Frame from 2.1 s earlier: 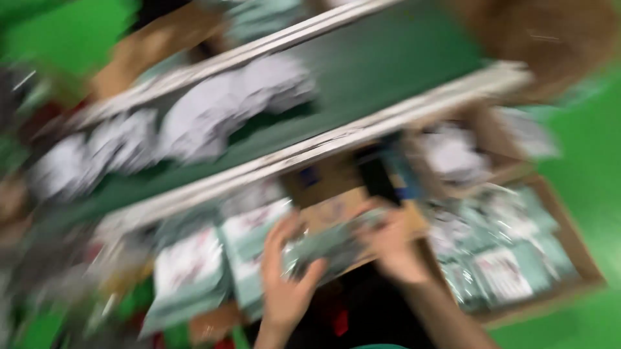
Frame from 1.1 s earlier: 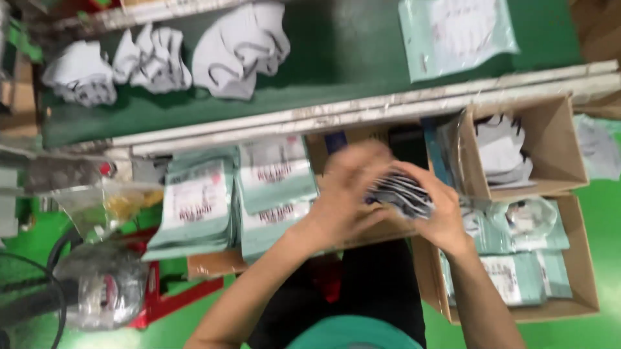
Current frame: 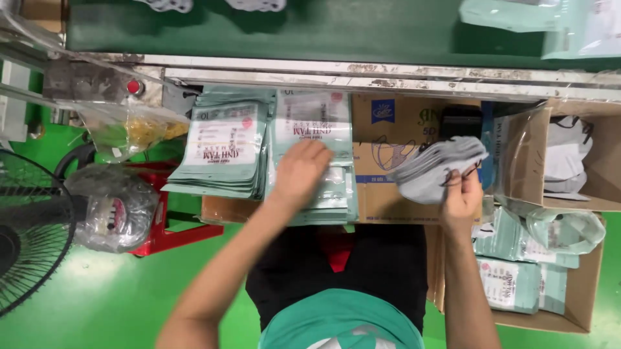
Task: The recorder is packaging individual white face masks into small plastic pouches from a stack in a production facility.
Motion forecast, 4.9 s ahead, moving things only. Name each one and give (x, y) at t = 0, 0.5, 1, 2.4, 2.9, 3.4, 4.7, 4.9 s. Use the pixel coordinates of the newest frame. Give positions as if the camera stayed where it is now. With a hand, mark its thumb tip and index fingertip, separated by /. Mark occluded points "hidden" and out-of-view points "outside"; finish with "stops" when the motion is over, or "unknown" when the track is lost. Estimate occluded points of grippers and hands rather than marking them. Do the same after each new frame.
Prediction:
stack of white face masks: (439, 170) (366, 171) (352, 175) (379, 142) (400, 182) (430, 242) hidden hidden
mint green plastic pouch: (312, 126) (313, 124) (310, 125) (386, 135) (492, 240) (442, 231) outside outside
stack of white face masks: hidden hidden hidden outside outside outside (373, 32) (452, 168)
left hand: (326, 169)/(334, 157) (318, 162)/(318, 157) (313, 163)/(314, 157) (380, 195)/(376, 177) unknown
right hand: (450, 172)/(448, 160) (391, 160)/(381, 149) (374, 166)/(366, 158) (391, 183)/(389, 173) (417, 214)/(433, 198) (434, 191)/(442, 184) (444, 126)/(474, 84) (427, 166)/(447, 122)

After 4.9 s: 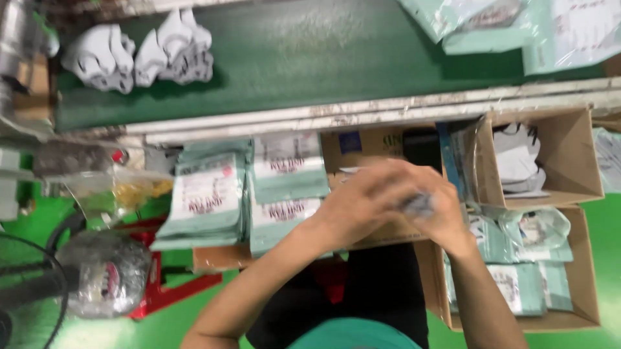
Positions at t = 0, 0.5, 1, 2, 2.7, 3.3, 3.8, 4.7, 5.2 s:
stack of white face masks: (412, 201) (394, 202) (391, 208) (349, 190) (344, 188) (330, 178) (334, 198) (365, 241) (361, 243)
mint green plastic pouch: (288, 167) (288, 167) (288, 167) (272, 165) (307, 161) (319, 165) (361, 205) (369, 228) (364, 228)
left hand: (394, 214)/(402, 170) (394, 222)/(370, 163) (385, 222)/(375, 164) (293, 192)/(294, 185) (343, 220)/(341, 208) (333, 204)/(322, 188) (369, 230)/(375, 204) (332, 210)/(333, 205) (351, 215)/(350, 212)
right hand: (394, 198)/(402, 158) (376, 225)/(419, 165) (379, 225)/(414, 170) (361, 186)/(358, 176) (359, 197)/(365, 184) (362, 208)/(355, 198) (379, 217)/(383, 200) (409, 196)/(409, 200) (380, 208)/(380, 204)

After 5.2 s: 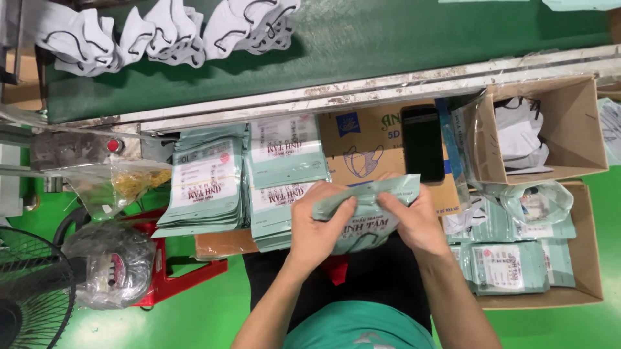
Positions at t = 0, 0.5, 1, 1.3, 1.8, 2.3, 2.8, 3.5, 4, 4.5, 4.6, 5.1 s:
stack of white face masks: (364, 229) (504, 29) stops
mint green plastic pouch: (367, 213) (497, 31) stops
stack of white face masks: (250, 26) (361, 10) (430, 209) (377, 182) (387, 188) (400, 171) (326, 189) (327, 180) (345, 148) (348, 211) (353, 219) (368, 231)
mint green plastic pouch: (286, 148) (286, 148) (286, 148) (286, 148) (286, 148) (286, 148) (271, 166) (286, 165) (340, 152) (359, 210) (369, 209) (376, 218)
left hand: (354, 200)/(353, 198) (365, 34)/outside (409, 196)/(429, 187) (373, 217)/(358, 149) (386, 206)/(362, 153) (301, 179)/(304, 173) (306, 179)/(310, 169) (318, 197)/(303, 177) (363, 221)/(363, 212) (327, 212)/(327, 198) (315, 206)/(316, 194) (346, 204)/(344, 199)
right hand: (383, 193)/(384, 190) (439, 118)/(463, 89) (411, 194)/(412, 157) (381, 207)/(397, 147) (373, 207)/(411, 146) (410, 170)/(405, 163) (342, 177)/(342, 164) (355, 180)/(363, 174) (368, 191)/(367, 183) (383, 210)/(391, 188) (401, 198)/(413, 181) (403, 192)/(405, 197)

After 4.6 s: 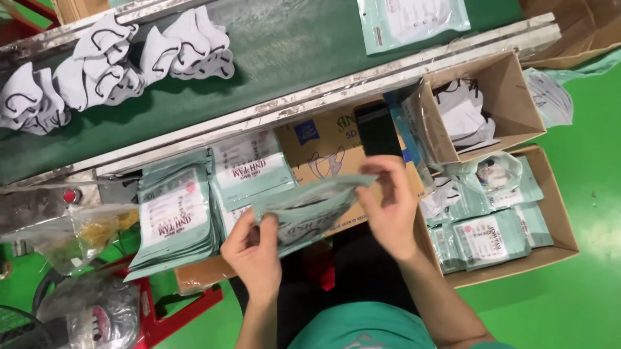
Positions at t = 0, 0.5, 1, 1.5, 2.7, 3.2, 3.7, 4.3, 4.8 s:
stack of white face masks: (310, 221) (326, 230) (376, 115) outside outside hidden hidden hidden hidden
mint green plastic pouch: (310, 210) (327, 216) (377, 107) outside stops
stack of white face masks: (189, 48) (189, 48) (189, 48) (316, 28) (345, 158) (349, 169) (339, 163) (314, 180) (330, 168)
white face mask: hidden hidden hidden (259, 27) (289, 67) hidden hidden hidden hidden
mint green plastic pouch: (252, 167) (252, 167) (252, 167) (252, 167) (252, 167) (252, 167) (252, 167) (252, 167) (238, 167)
left hand: (277, 218)/(275, 206) (304, 208)/(301, 204) (317, 122)/(289, 89) (310, 44)/(318, 26) (283, 82)/(280, 75) (339, 198)/(306, 141) (339, 186)/(312, 145) (260, 204)/(260, 199) (250, 201)/(251, 195)
right hand: (355, 189)/(360, 170) (357, 183)/(360, 187) (386, 107)/(394, 103) (389, 115)/(394, 87) (350, 166)/(350, 154) (354, 180)/(377, 127) (342, 185)/(354, 138) (327, 167)/(318, 164) (342, 155)/(328, 151)

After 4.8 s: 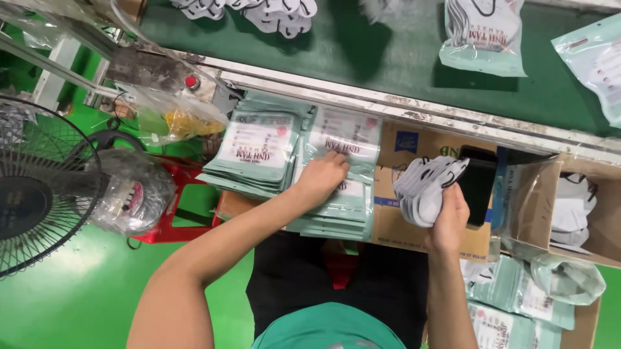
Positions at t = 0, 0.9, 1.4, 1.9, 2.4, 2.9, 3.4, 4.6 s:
stack of white face masks: (427, 189) (379, 192) (394, 210) (412, 196) (422, 163) (481, 233) (476, 247) (419, 240)
mint green plastic pouch: (344, 141) (345, 141) (364, 167) (414, 153) (416, 158) (460, 226) (465, 233) (421, 231)
left hand: (336, 175)/(339, 171) (351, 176)/(351, 170) (379, 190)/(381, 180) (375, 187)/(360, 163) (403, 217)/(401, 198) (427, 225)/(438, 201) (394, 206)/(397, 199) (405, 222)/(405, 214)
right hand: (448, 184)/(435, 174) (403, 184)/(394, 175) (407, 204)/(410, 195) (424, 197)/(432, 193) (417, 213)/(418, 202) (423, 240)/(433, 223) (491, 222)/(492, 227) (431, 230)/(432, 225)

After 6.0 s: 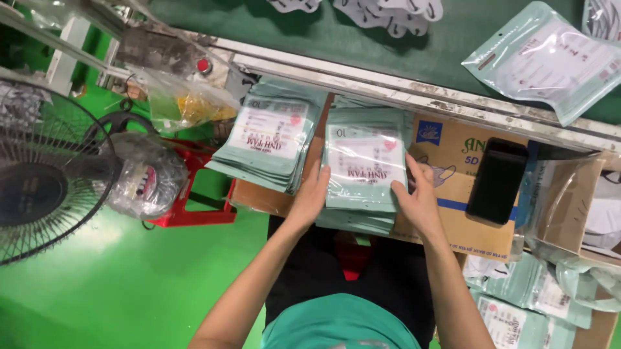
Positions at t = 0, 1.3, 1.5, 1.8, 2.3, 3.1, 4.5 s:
stack of mint green pouches: (365, 167) (449, 163) stops
stack of white face masks: (388, 14) (509, 50) (520, 175) (513, 200) (471, 173) (484, 186) (422, 182)
mint green plastic pouch: (365, 160) (442, 148) (442, 148) (442, 148) (442, 148) (442, 148) (432, 145)
left hand: (322, 165)/(318, 152) (513, 66)/(547, 47) (507, 177)/(552, 172) (498, 209)/(553, 165) (454, 183)/(475, 142) (447, 190)/(473, 150) (384, 185)/(363, 158)
right hand: (393, 183)/(407, 154) (510, 216)/(545, 195) (538, 201)/outside (503, 202)/(532, 165) (473, 196)/(549, 152) (494, 198)/(508, 179) (441, 189)/(448, 188)

